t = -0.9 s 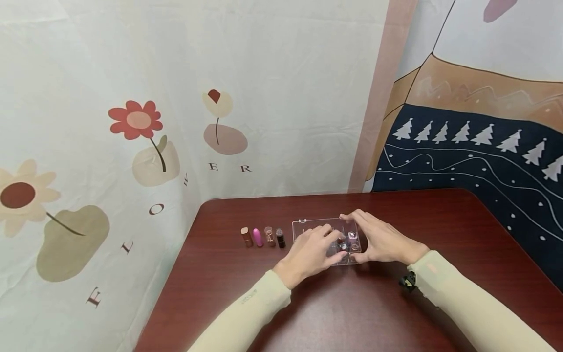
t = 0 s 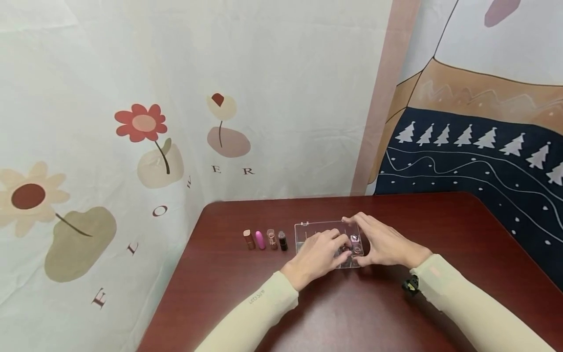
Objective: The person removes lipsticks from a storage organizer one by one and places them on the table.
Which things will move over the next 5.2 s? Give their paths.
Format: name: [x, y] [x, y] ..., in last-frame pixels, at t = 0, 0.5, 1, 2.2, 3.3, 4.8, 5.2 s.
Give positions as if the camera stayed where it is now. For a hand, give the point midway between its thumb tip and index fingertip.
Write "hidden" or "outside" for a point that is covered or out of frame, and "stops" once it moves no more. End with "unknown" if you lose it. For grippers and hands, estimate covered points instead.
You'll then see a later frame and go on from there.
rose-gold lipstick with silver top: [345, 252] [343, 249] [333, 241] [284, 252] [284, 254] hidden hidden
left hand: [341, 251] [339, 244] [328, 237] [274, 245] [273, 246] [304, 238] [321, 237]

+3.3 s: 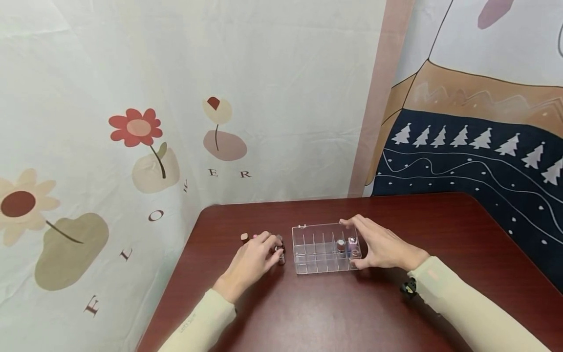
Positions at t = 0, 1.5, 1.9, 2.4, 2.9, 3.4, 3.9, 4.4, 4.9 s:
left hand: [271, 249] [301, 240] [319, 240] [334, 242] [336, 243] [336, 245] [336, 245] [336, 242] [334, 237]

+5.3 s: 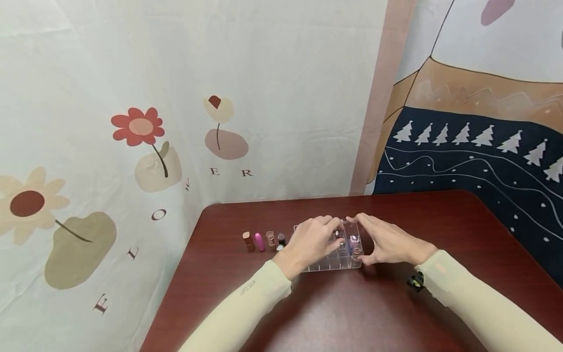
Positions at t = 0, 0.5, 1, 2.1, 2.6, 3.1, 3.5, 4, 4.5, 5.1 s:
bronze lipstick with silver top: [340, 239] [331, 236] [319, 234] [286, 235] [271, 239] [266, 244] [268, 247] stops
left hand: [334, 235] [325, 233] [313, 232] [277, 230] [260, 237] [255, 241] [259, 242] [261, 245] stops

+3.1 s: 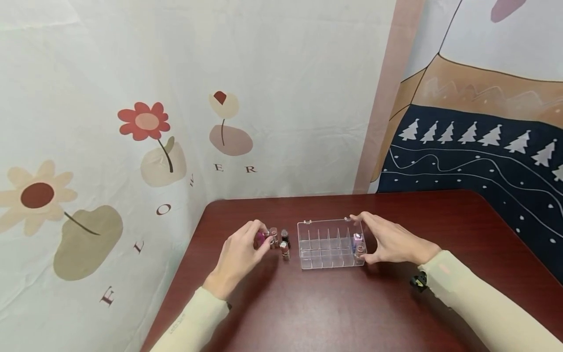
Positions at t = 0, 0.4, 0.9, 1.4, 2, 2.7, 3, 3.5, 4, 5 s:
left hand: [259, 237] [263, 238] [265, 241] [264, 243] [264, 246] [266, 245] [265, 243] [267, 238] [283, 236] [335, 232]

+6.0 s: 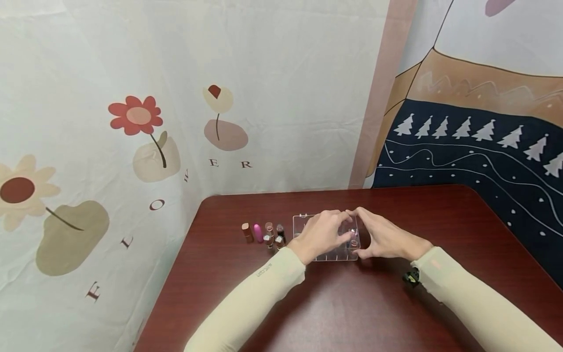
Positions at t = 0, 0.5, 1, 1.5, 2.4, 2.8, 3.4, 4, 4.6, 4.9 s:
pink and blue gradient lipstick: [352, 236] [351, 236] [351, 236] [350, 233] [346, 228] [336, 225] [320, 224] [298, 223] [277, 222] [269, 224]
left hand: [344, 229] [346, 231] [344, 232] [343, 230] [338, 225] [329, 223] [312, 219] [288, 217] [267, 217] [259, 219]

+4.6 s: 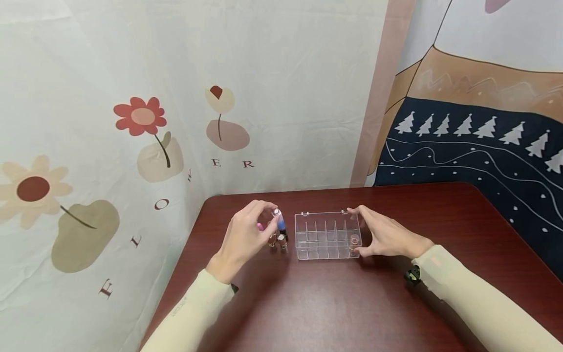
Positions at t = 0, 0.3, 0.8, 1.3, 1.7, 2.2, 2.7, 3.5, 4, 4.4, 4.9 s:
pink and blue gradient lipstick: [279, 220] [271, 221] [259, 228] [256, 233] [258, 239] stops
left hand: [269, 215] [261, 217] [247, 223] [247, 231] [249, 237] [250, 240] [249, 240] [263, 229] [292, 229] [316, 233] [339, 237]

